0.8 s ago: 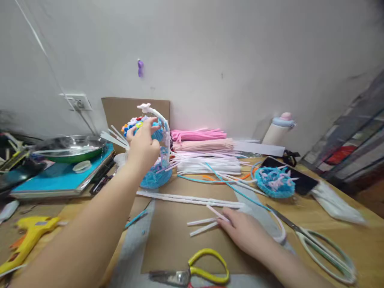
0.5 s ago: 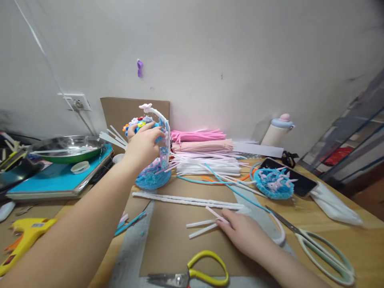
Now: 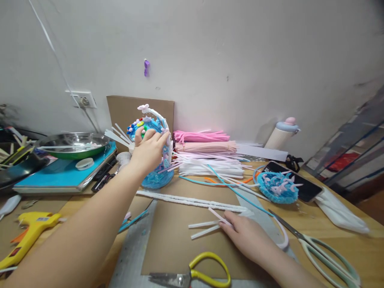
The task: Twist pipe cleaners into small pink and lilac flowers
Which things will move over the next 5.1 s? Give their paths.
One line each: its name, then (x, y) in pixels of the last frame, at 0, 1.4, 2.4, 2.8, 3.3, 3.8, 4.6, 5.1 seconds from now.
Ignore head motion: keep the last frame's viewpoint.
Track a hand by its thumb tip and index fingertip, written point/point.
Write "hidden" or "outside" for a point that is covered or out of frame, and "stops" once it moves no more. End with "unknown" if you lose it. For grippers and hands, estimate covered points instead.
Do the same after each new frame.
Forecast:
scissors with yellow and red handles: (191, 278) (191, 278) (216, 286) (202, 201) (211, 189) (199, 187) stops
bunch of translucent glue sticks: (208, 228) (207, 229) (240, 213) (243, 210) (240, 222) (248, 246) (240, 225) (240, 223)
pale pink pipe cleaner: (221, 218) (222, 224) (248, 206) (253, 200) (246, 218) (260, 254) (247, 216) (247, 216)
single translucent glue stick: hidden hidden hidden hidden hidden hidden (110, 141) (109, 129)
left hand: (159, 147)/(171, 134) (196, 240)/(203, 229) outside/(219, 286) (206, 204)/(211, 202) (216, 192)/(217, 188) (223, 259)/(226, 268) (112, 142)/(107, 137) (100, 117)/(97, 117)
right hand: (223, 221)/(228, 229) (218, 226)/(220, 233) (238, 209)/(234, 215) (243, 204)/(238, 209) (238, 221)/(233, 226) (241, 251)/(230, 255) (236, 221)/(232, 227) (237, 221)/(232, 226)

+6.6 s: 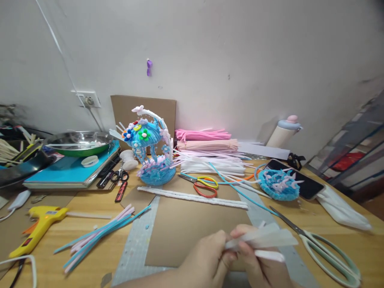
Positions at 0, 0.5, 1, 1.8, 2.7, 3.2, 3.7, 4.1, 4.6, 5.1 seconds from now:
bunch of translucent glue sticks: (255, 238) (234, 230) (235, 233) (236, 229) (236, 229) (235, 229) (234, 228) (232, 220) (236, 218) (238, 225)
pale pink pipe cleaner: (265, 255) (238, 240) (235, 244) (240, 240) (239, 240) (239, 240) (238, 238) (242, 209) (238, 219) (252, 221)
left hand: (235, 254)/(238, 252) (237, 249)/(246, 242) (177, 189)/(174, 177) unknown
right hand: (240, 245)/(230, 240) (225, 237)/(218, 238) (225, 237)/(220, 235) (226, 233)/(223, 230) (226, 233)/(223, 230) (225, 233)/(222, 232) (224, 232)/(222, 232) (230, 209)/(226, 208) (224, 216)/(223, 218) (231, 216)/(230, 226)

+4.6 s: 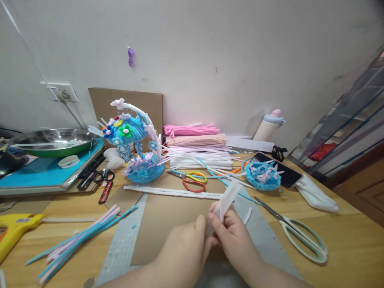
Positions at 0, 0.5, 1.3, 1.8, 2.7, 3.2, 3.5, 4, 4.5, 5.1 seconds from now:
bunch of translucent glue sticks: (221, 212) (222, 219) (224, 246) (207, 230) (210, 232) (210, 230) (211, 229) (212, 228) (211, 225) (207, 213)
pale pink pipe cleaner: (222, 213) (235, 214) (256, 246) (221, 240) (229, 246) (229, 242) (229, 241) (229, 238) (228, 236) (219, 216)
left hand: (210, 238)/(209, 233) (206, 240)/(210, 236) (226, 266)/(228, 251) (210, 243)/(222, 231) (211, 240)/(227, 232) (215, 241)/(220, 239) (214, 239)/(219, 243) (210, 238)/(213, 244) (211, 237)/(223, 235) (210, 230)/(221, 234)
right hand: (209, 212)/(208, 214) (215, 211)/(214, 220) (234, 251)/(219, 247) (203, 230)/(198, 233) (207, 235)/(201, 235) (207, 233)/(201, 232) (207, 231)/(202, 232) (208, 233)/(203, 231) (209, 228)/(203, 228) (202, 209)/(200, 215)

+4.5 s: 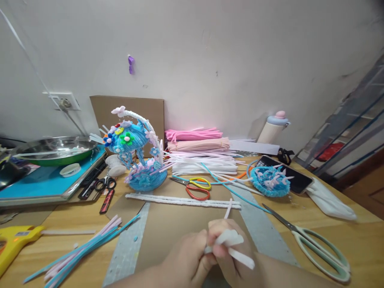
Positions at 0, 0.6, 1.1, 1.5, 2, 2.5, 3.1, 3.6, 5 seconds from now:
bunch of translucent glue sticks: (219, 242) (213, 226) (205, 231) (208, 240) (213, 231) (210, 225) (207, 225) (186, 201) (206, 210)
pale pink pipe cleaner: (240, 258) (228, 232) (218, 218) (223, 219) (244, 234) (236, 226) (231, 222) hidden (208, 191)
left hand: (220, 255)/(232, 252) (218, 245)/(230, 249) (201, 240)/(200, 268) (221, 260)/(208, 268) (212, 247)/(215, 238) (207, 241)/(215, 233) (207, 238)/(216, 235) (192, 214)/(196, 221) (183, 188)/(188, 186)
right hand: (218, 249)/(211, 247) (209, 224)/(206, 229) (220, 233)/(198, 219) (216, 236)/(212, 239) (216, 223)/(214, 226) (211, 217)/(206, 217) (209, 225)/(202, 217) unknown

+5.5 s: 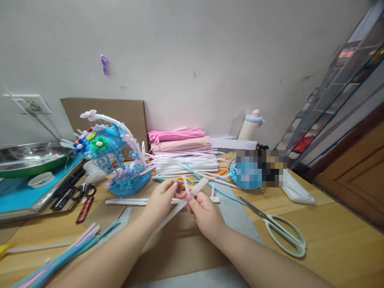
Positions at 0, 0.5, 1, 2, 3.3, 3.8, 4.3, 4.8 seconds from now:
bunch of translucent glue sticks: (183, 203) (178, 205) (180, 207) (172, 204) (178, 211) (186, 226) (178, 226) (174, 214)
pale pink pipe cleaner: (187, 187) (173, 206) (173, 215) (170, 215) (170, 216) (172, 226) (176, 224) (171, 215)
left hand: (179, 182)/(184, 185) (174, 213)/(174, 224) (175, 217)/(176, 229) (169, 208)/(171, 218) (175, 213)/(171, 229) (179, 225)/(175, 244) (181, 227)/(177, 237) (174, 209)/(169, 224)
right hand: (187, 193)/(183, 198) (174, 210)/(179, 217) (174, 221)/(177, 234) (173, 218)/(171, 216) (171, 218)/(173, 215) (178, 233)/(182, 241) (183, 225)/(186, 236) (179, 224)/(178, 231)

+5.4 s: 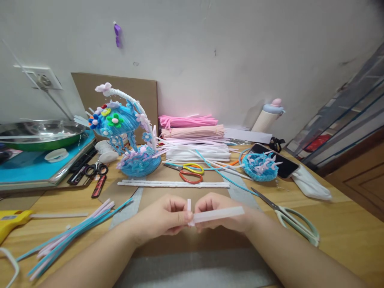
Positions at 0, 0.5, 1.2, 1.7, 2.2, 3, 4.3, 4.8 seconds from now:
bunch of translucent glue sticks: (201, 217) (198, 217) (192, 194) (206, 240) (189, 208) (194, 196) (191, 199) (193, 218)
pale pink pipe cleaner: (190, 215) (193, 219) (188, 199) (192, 234) (187, 207) (187, 200) (189, 202) (190, 220)
left hand: (196, 214)/(192, 229) (195, 227)/(185, 234) (188, 193)/(186, 207) (197, 232)/(191, 240) (189, 207)/(180, 218) (187, 197)/(185, 211) (189, 199)/(186, 213) (195, 219)/(184, 236)
right hand: (195, 225)/(200, 231) (196, 223)/(197, 227) (194, 202)/(192, 207) (195, 236)/(199, 238) (194, 208)/(196, 214) (190, 207)/(191, 212) (191, 205)/(192, 203) (194, 221)/(193, 227)

